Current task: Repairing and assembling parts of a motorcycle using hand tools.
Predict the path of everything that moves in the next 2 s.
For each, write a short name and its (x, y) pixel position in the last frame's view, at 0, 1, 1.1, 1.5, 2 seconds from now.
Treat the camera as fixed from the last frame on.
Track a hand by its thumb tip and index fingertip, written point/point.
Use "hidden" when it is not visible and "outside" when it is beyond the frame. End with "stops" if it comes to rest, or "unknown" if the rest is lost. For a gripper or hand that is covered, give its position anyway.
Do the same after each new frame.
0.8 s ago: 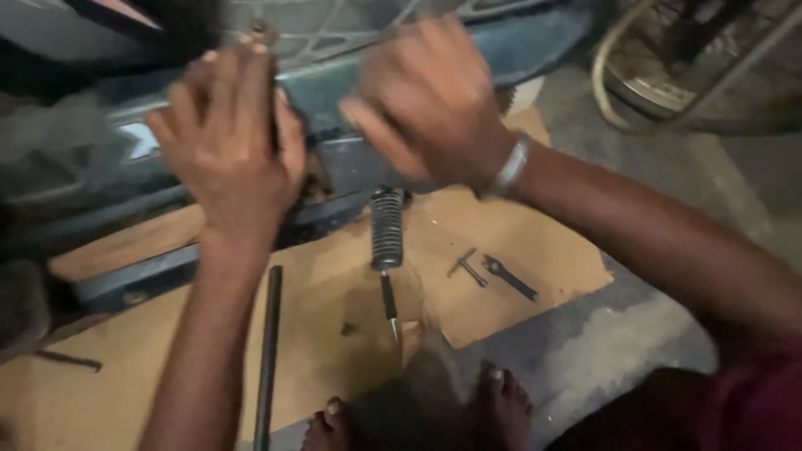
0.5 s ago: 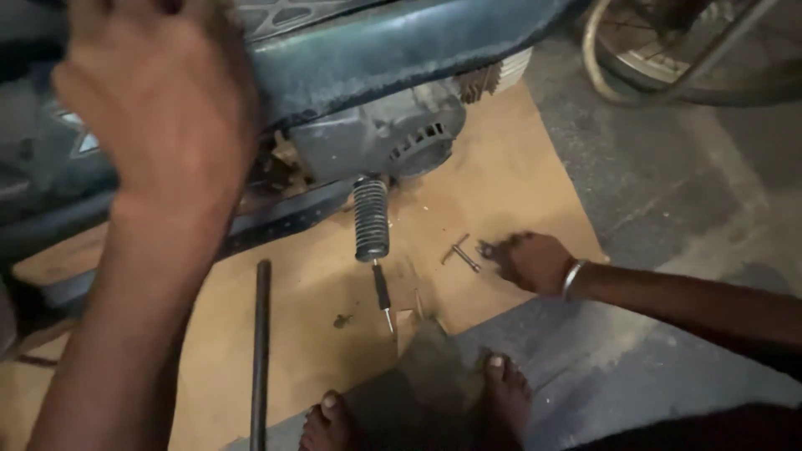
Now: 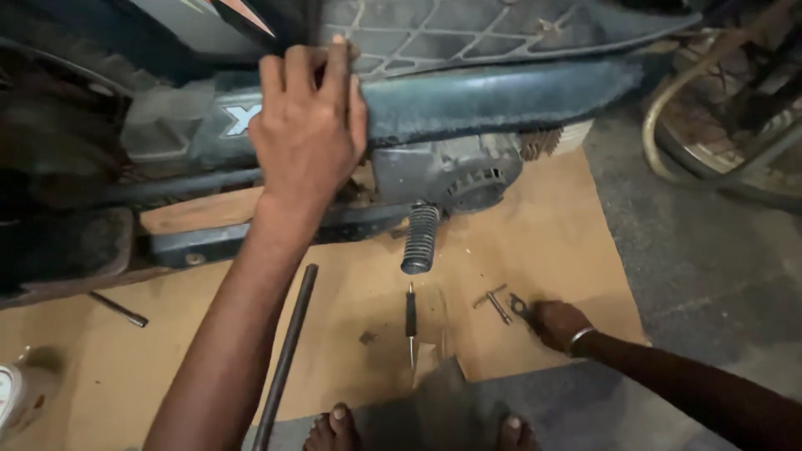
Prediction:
flat dark metal wrench: (531, 319) (543, 63) (503, 3) (378, 10) (377, 25)
left hand: (351, 83)/(339, 44) (354, 96)/(348, 58) (389, 102)/(365, 70) (323, 25)/(334, 50) (302, 39)/(308, 35)
right hand: (532, 328)/(539, 321) (533, 79)/(478, 24) (493, 10)/outside outside (417, 74)/(402, 35)

